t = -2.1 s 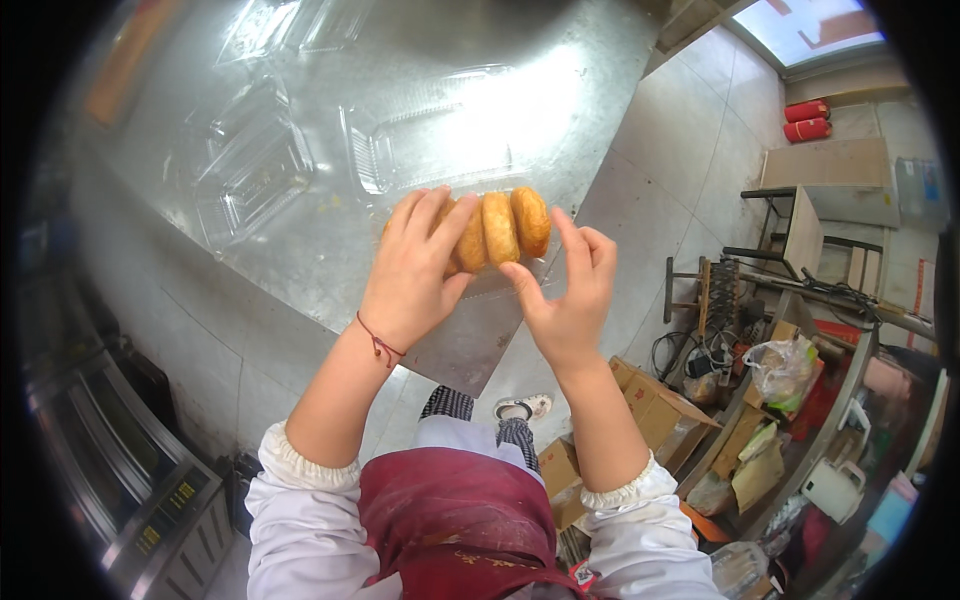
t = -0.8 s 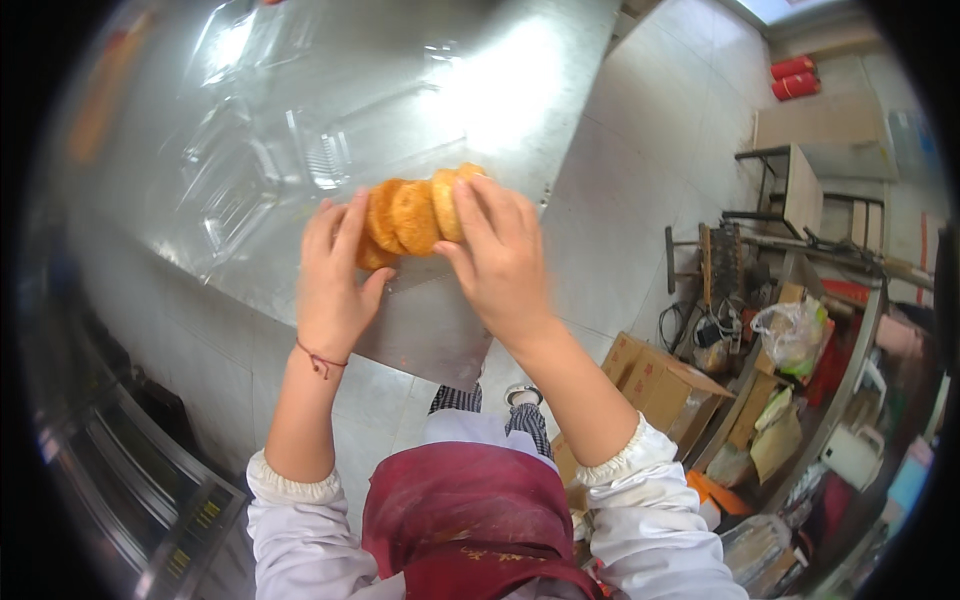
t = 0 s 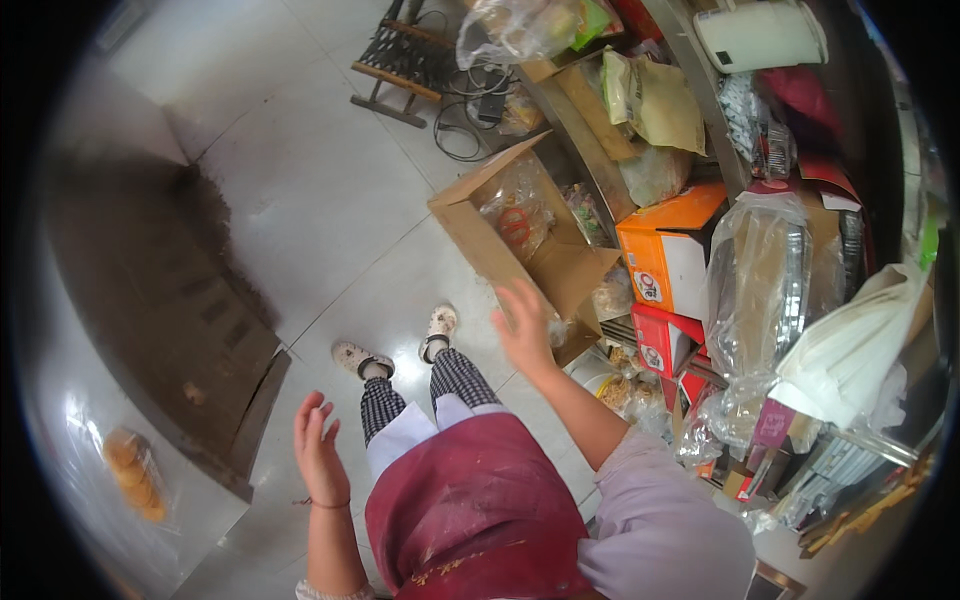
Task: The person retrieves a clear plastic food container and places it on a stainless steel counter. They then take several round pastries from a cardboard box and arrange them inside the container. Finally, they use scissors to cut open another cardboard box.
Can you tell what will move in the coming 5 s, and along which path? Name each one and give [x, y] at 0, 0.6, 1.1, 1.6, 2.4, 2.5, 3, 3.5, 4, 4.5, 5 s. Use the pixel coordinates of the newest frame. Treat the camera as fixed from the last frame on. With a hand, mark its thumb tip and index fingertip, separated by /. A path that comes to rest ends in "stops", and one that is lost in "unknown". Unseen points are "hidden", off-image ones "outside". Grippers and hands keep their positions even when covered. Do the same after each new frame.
cardboard box with loose plastic liner: [522, 240] [503, 231] [475, 283] [384, 429] [315, 482] [315, 482] [315, 482] [315, 482] hidden hidden hidden
orange-handled scissors: [514, 225] [500, 235] [507, 283] [473, 386] [544, 349] [551, 328] [557, 287] [575, 275] [539, 259] [521, 304] [516, 296]
taped cardboard box: [376, 271] [376, 271] [376, 271] [376, 271] [376, 271] [376, 271] [376, 271] [480, 193] [492, 193] [499, 206] [497, 205]
left hand: [318, 413]/[314, 391] [508, 291]/[490, 286] [480, 369]/[469, 358] [407, 491]/[393, 480] [384, 437]/[355, 423] [379, 409]/[353, 395] [464, 219]/[457, 201] [481, 250]/[471, 223] [458, 204]/[446, 180] [479, 253]/[496, 241] [478, 274]/[490, 273]
right hand: [490, 314]/[495, 291] [513, 238]/[511, 232] [518, 285]/[510, 265] [488, 399]/[494, 388] [532, 349]/[538, 357] [540, 332]/[541, 338] [559, 286]/[557, 293] [579, 275]/[576, 277] [541, 256]/[538, 264] [514, 307]/[503, 305] [533, 308]/[487, 299]

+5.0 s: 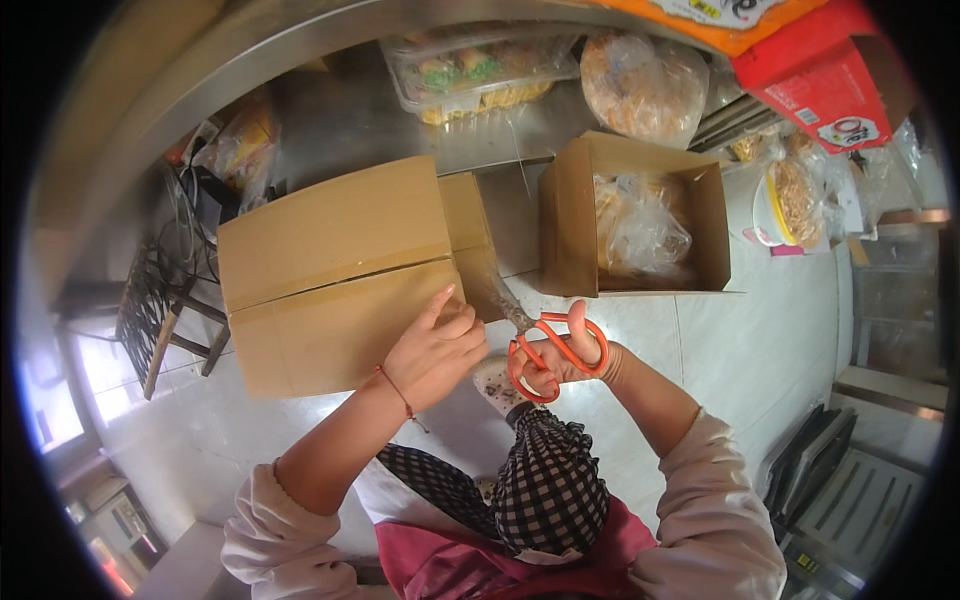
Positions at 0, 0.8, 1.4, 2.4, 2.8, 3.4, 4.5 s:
orange-handled scissors: [540, 339] [498, 357] [518, 366] [483, 314] [487, 301] [475, 220] [385, 229]
taped cardboard box: [342, 277] [330, 299] [331, 303] [329, 305] [333, 301] [327, 293] [328, 307]
left hand: [464, 366]/[474, 342] [430, 412]/[434, 410] [425, 383]/[435, 370] [433, 377]/[442, 364] [446, 389]/[453, 364] [445, 377]/[459, 350] [423, 375]/[412, 354]
right hand: [589, 299]/[517, 381] [546, 300]/[481, 411] [544, 331]/[520, 400] [467, 333]/[524, 333] [473, 331]/[532, 311] [451, 257]/[506, 242] [399, 259]/[412, 228]

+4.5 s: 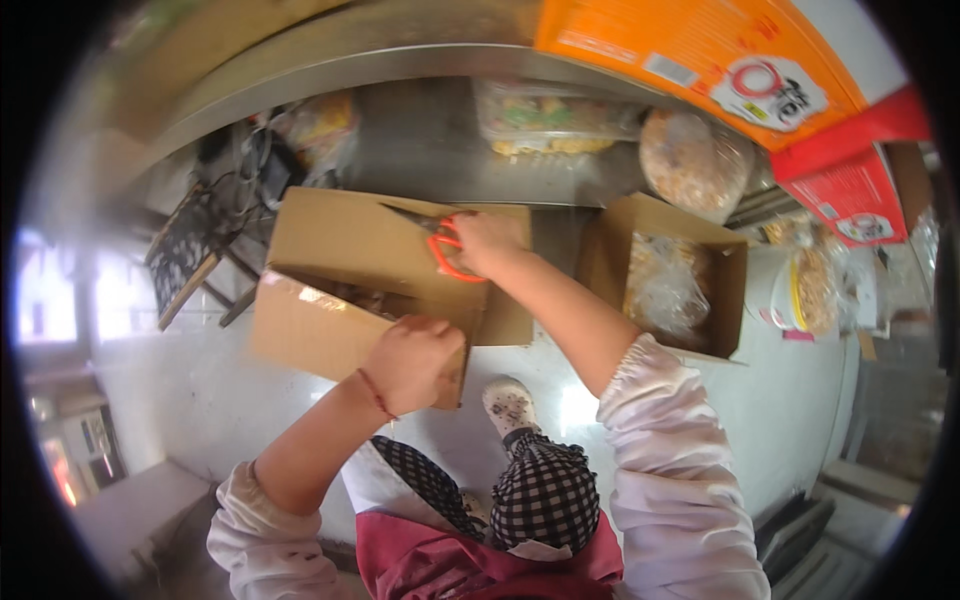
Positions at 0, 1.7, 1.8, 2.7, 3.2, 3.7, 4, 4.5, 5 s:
orange-handled scissors: [442, 237] [341, 281] [348, 291] [312, 282] [432, 250] [369, 207] [242, 307] [251, 409] [542, 303]
taped cardboard box: [375, 292] [371, 289] [370, 290] [363, 316] [389, 297] [352, 333] [297, 398] [311, 449] [305, 407]
left hand: [451, 374]/[447, 352] [499, 391]/[492, 386] [492, 406]/[483, 403] [480, 472]/[466, 439] [334, 404]/[299, 402] [293, 410]/[312, 420] [251, 473]/[263, 476] [306, 502]/[320, 506] [474, 400]/[473, 384]
right hand: [449, 267]/[466, 242] [361, 302]/[364, 266] [363, 315]/[369, 273] [280, 299]/[330, 275] [436, 280]/[446, 235] [404, 208]/[382, 183] [266, 313]/[248, 295] [259, 406]/[247, 397] [524, 302]/[540, 296]

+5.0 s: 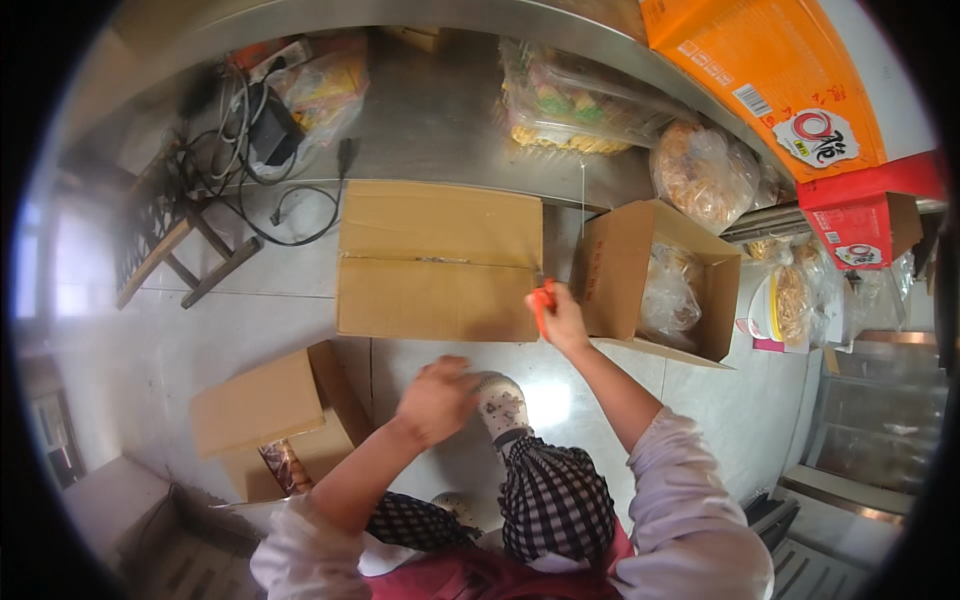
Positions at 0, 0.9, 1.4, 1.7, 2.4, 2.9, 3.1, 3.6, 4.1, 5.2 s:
orange-handled scissors: [543, 300] [572, 362] [542, 391] [537, 393] [543, 364] [545, 363] [525, 370] [534, 368] stops
taped cardboard box: [439, 261] [421, 283] stops
left hand: [475, 399]/[474, 381] [500, 377]/[501, 373] [479, 351]/[493, 345] [483, 357]/[492, 354] [490, 358]/[495, 356] [470, 355]/[480, 351] [479, 357]/[493, 347] [478, 350]/[499, 338] [488, 347]/[495, 346] [493, 346]/[493, 344]
right hand: [526, 297]/[540, 292] [592, 358]/[554, 377] [546, 383]/[542, 385] [553, 382]/[540, 397] [584, 343]/[516, 389] [581, 332]/[521, 392] [552, 350]/[510, 389] [556, 338]/[530, 384] [572, 336]/[537, 389] [565, 338]/[531, 395]

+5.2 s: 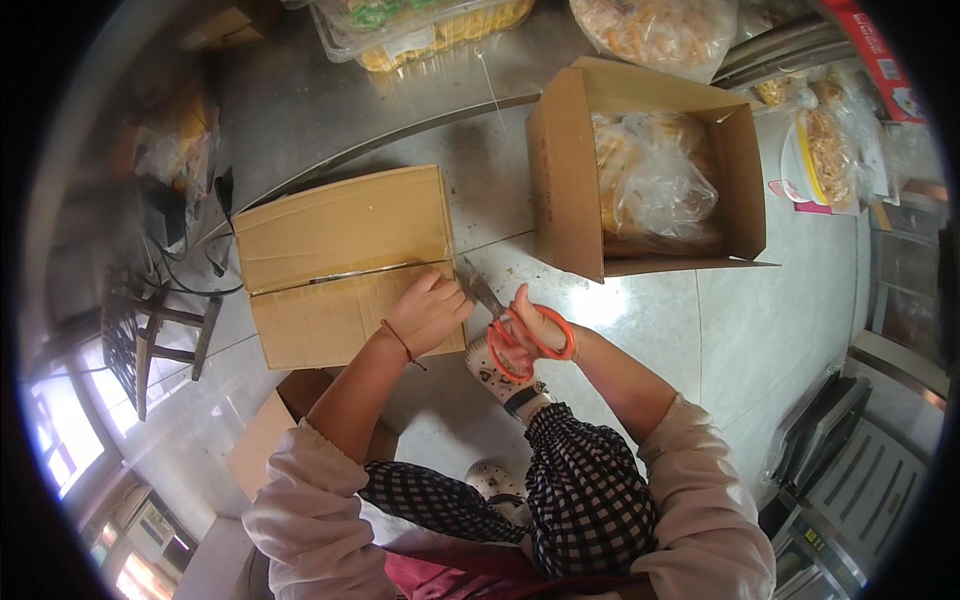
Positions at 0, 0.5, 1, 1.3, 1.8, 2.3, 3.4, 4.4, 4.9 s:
orange-handled scissors: [510, 321] [513, 306] [509, 302] [509, 289] [509, 285] [517, 312] [526, 314] [497, 280] [499, 260]
left hand: [457, 312]/[456, 310] [452, 313]/[457, 309] [459, 314]/[460, 312] [461, 316]/[467, 312] [465, 313]/[467, 306] [455, 304]/[470, 282] [455, 274]/[449, 270] [455, 278]/[454, 286] [460, 284]/[454, 277]
right hand: [530, 283]/[515, 358] [522, 253]/[505, 343] [502, 241]/[498, 345] [491, 226]/[499, 329] [478, 239]/[502, 316] [505, 282]/[525, 342] [500, 299]/[522, 335] [468, 311]/[536, 287] [461, 293]/[540, 270]

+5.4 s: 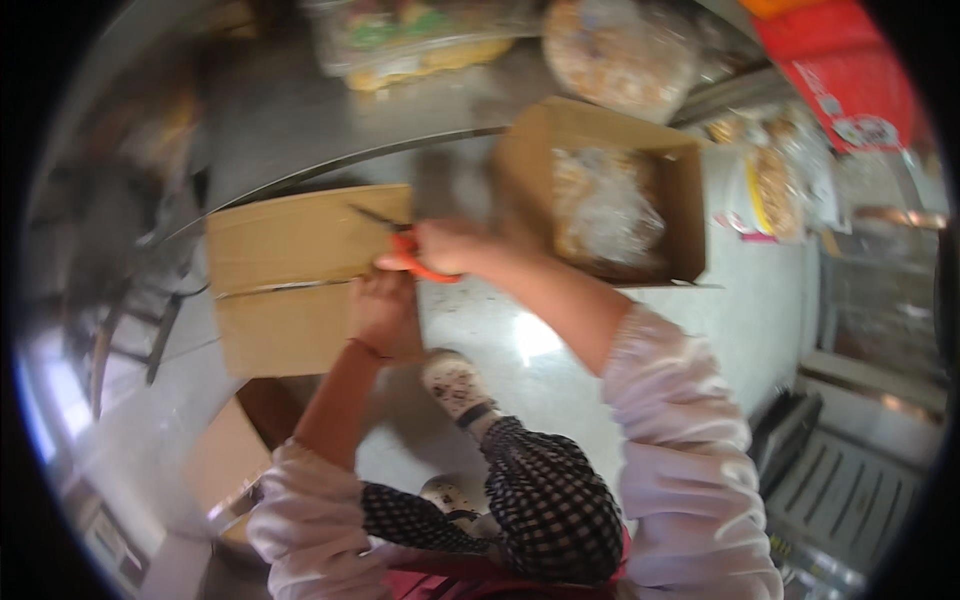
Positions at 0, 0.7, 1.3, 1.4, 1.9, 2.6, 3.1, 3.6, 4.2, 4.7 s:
orange-handled scissors: [408, 244] [385, 220] [408, 217] [410, 217] [422, 209] [419, 208] [325, 242] [274, 245] [276, 267] [307, 298]
taped cardboard box: [312, 282] [310, 281] [313, 282] [317, 281] [314, 284] [315, 288] [303, 295] [298, 308] stops
left hand: [405, 299]/[404, 280] [407, 285]/[407, 266] [416, 309]/[399, 294] [410, 316]/[393, 298] [403, 339]/[390, 329] [370, 351]/[355, 334] [370, 339]/[359, 324] [372, 331]/[369, 322] [380, 332]/[370, 316] [379, 350]/[366, 337]
right hand: [380, 270]/[427, 263] [386, 250]/[402, 210] [403, 254]/[424, 201] [406, 252]/[426, 198] [416, 248]/[441, 191] [415, 248]/[440, 190] [340, 274]/[317, 223] [303, 265]/[261, 228] [284, 269]/[288, 246] [284, 314]/[345, 302]

